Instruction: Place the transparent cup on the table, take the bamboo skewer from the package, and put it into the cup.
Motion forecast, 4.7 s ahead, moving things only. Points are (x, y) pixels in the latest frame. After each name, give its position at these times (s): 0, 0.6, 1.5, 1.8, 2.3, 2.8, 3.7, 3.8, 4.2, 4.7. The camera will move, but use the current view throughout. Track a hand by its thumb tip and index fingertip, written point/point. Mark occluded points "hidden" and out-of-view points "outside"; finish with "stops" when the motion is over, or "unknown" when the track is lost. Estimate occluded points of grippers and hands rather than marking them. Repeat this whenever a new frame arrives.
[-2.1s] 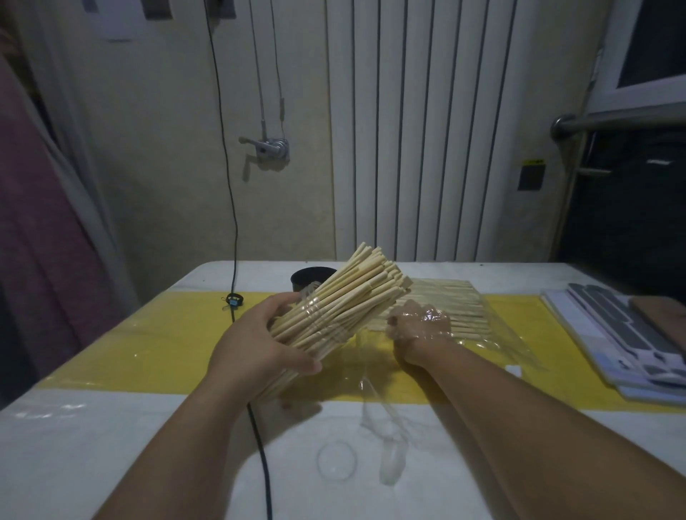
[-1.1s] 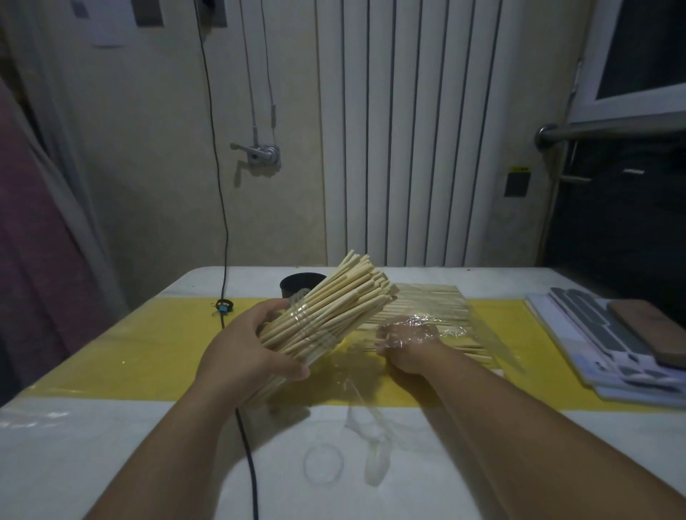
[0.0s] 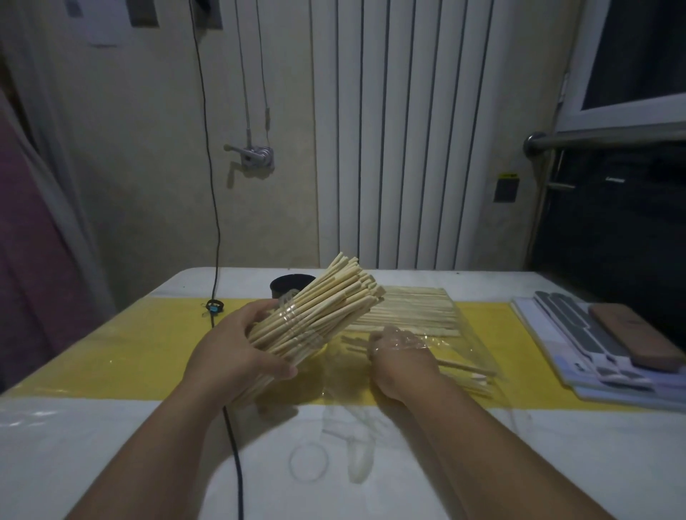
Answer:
transparent cup of bamboo skewers: (287, 333) (287, 330) (290, 336) (300, 337) (302, 341) (305, 346) (301, 343) (297, 339) (288, 333) (285, 329)
small bunch of bamboo skewers: (431, 361) (444, 363) (413, 289) (417, 282) (426, 287) (374, 305) hidden hidden hidden hidden
left hand: (296, 377)/(288, 306) (294, 376)/(287, 308) (294, 385)/(293, 304) (304, 389)/(301, 307) (302, 392)/(302, 311) (304, 395)/(307, 315) (301, 392)/(299, 310) (299, 389)/(294, 308) (294, 379)/(286, 310) (293, 374)/(281, 305)
right hand: (380, 359)/(374, 341) (365, 348)/(379, 346) (394, 269)/(397, 264) (434, 249)/(406, 272) (455, 251)/(424, 277) (357, 285)/(364, 281) (394, 275)/(386, 251) (409, 278)/(400, 260) (407, 327)/(396, 342) (372, 357)/(387, 326)

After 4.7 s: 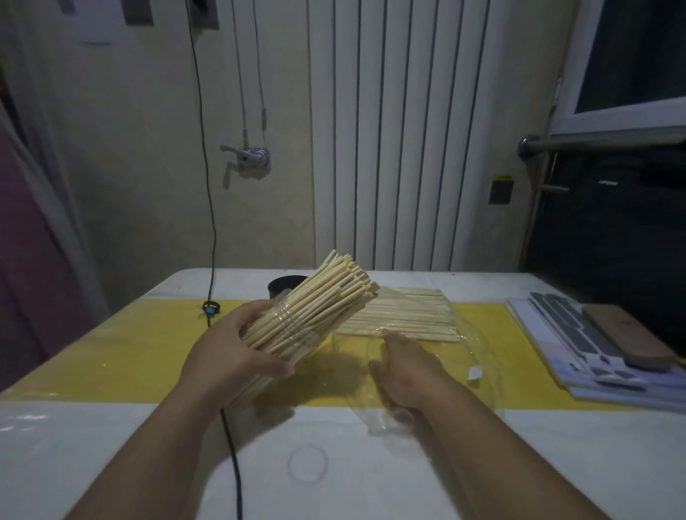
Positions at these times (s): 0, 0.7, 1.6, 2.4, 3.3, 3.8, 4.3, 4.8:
transparent cup of bamboo skewers: (283, 331) (280, 329) (280, 330) (281, 332) (283, 334) (292, 341) (303, 343) (305, 345)
small bunch of bamboo skewers: hidden hidden (423, 345) (425, 378) (401, 321) (427, 306) (427, 295) (428, 293)
left hand: (291, 377)/(279, 307) (288, 374)/(276, 308) (288, 376)/(278, 308) (290, 376)/(279, 308) (292, 381)/(281, 307) (296, 390)/(294, 311) (300, 397)/(297, 313) (303, 395)/(299, 311)
right hand: (370, 359)/(384, 327) (380, 350)/(373, 331) (367, 342)/(369, 340) (371, 371)/(371, 364) (368, 300)/(394, 323) (402, 277)/(403, 273) (432, 253)/(412, 284) (436, 253)/(421, 283)

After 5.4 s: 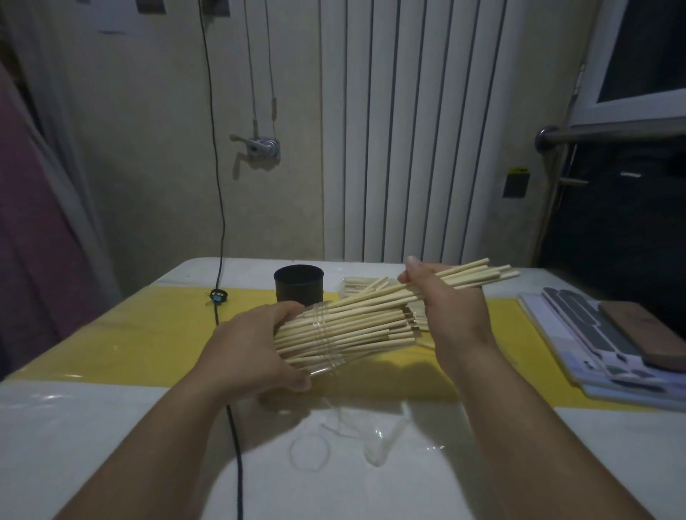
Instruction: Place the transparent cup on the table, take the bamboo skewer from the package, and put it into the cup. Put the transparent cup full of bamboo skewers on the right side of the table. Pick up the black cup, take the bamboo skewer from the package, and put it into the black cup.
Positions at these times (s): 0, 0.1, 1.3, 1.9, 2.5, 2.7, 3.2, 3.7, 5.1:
transparent cup of bamboo skewers: (313, 338) (312, 337) (311, 333) (355, 255) (489, 242) (509, 261) (509, 284) (517, 272) (512, 278)
black cup: (299, 287) (299, 287) (299, 287) (299, 287) (299, 287) (299, 287) (299, 287) (299, 287) (299, 324)
left hand: (308, 385)/(309, 310) (308, 384)/(309, 311) (310, 381)/(312, 315) (385, 279)/(350, 243) (491, 244)/(447, 211) (481, 242)/(448, 214) (458, 255)/(431, 232) (388, 234)/(354, 208) (327, 336)/(292, 290)
right hand: (410, 260)/(403, 279) (407, 260)/(401, 276) (416, 260)/(400, 251) (357, 302)/(370, 254) (467, 266)/(511, 230) (489, 277)/(536, 249) (486, 301)/(535, 277) (492, 264)/(515, 247) (396, 370)/(402, 355)

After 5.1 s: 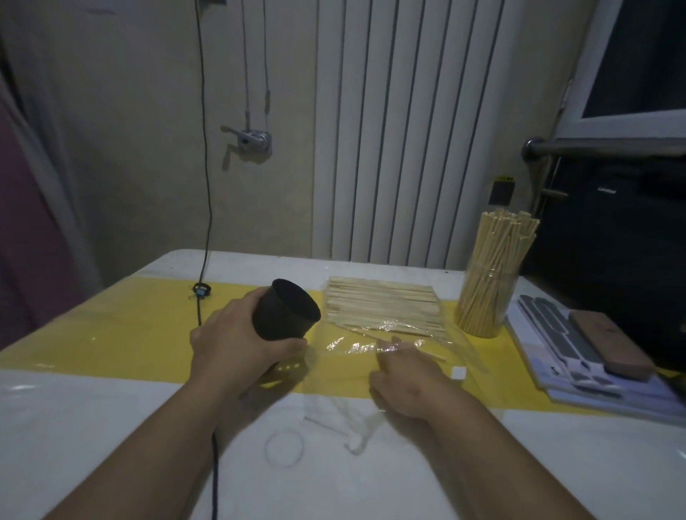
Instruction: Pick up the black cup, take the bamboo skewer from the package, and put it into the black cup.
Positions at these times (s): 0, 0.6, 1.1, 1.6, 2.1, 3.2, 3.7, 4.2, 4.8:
small bunch of bamboo skewers: hidden hidden hidden hidden hidden hidden (391, 374) (397, 372) (402, 323)
left hand: (307, 335)/(275, 288) (307, 341)/(285, 302) (313, 344)/(290, 297) (309, 349)/(287, 299) (309, 352)/(286, 300) (310, 352)/(289, 300) (311, 351)/(290, 299) (313, 350)/(290, 299) (312, 352)/(290, 307)

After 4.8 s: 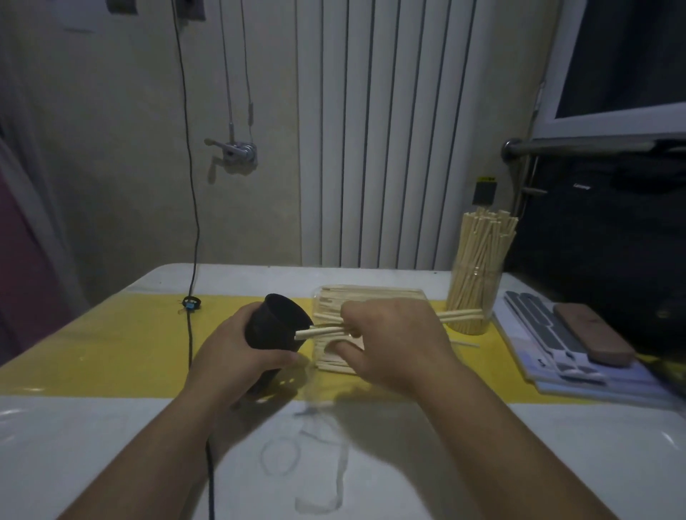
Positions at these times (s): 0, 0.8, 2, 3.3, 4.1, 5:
small bunch of bamboo skewers: (389, 324) (376, 314) (324, 336) (318, 323) stops
right hand: (322, 336)/(349, 330) (376, 281)/(364, 306) (372, 294)/(363, 299) (358, 364)/(350, 360) (353, 368)/(356, 361) (352, 367)/(353, 360)

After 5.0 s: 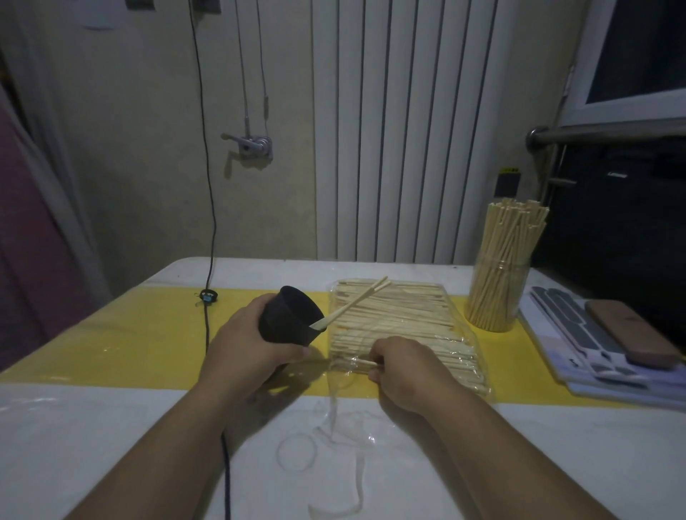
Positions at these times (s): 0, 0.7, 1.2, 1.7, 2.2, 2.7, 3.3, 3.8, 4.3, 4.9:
small bunch of bamboo skewers: (399, 367) (421, 356) (389, 326) (425, 292) (388, 302) (352, 315) (344, 314) stops
right hand: (370, 363)/(371, 356) (353, 344)/(378, 347) (379, 281)/(393, 311) (409, 266)/(400, 271) (376, 284)/(391, 296) (402, 292)/(396, 296) (409, 292)/(400, 298) (381, 367)/(366, 357) (384, 367)/(367, 362) (370, 362)/(376, 359)

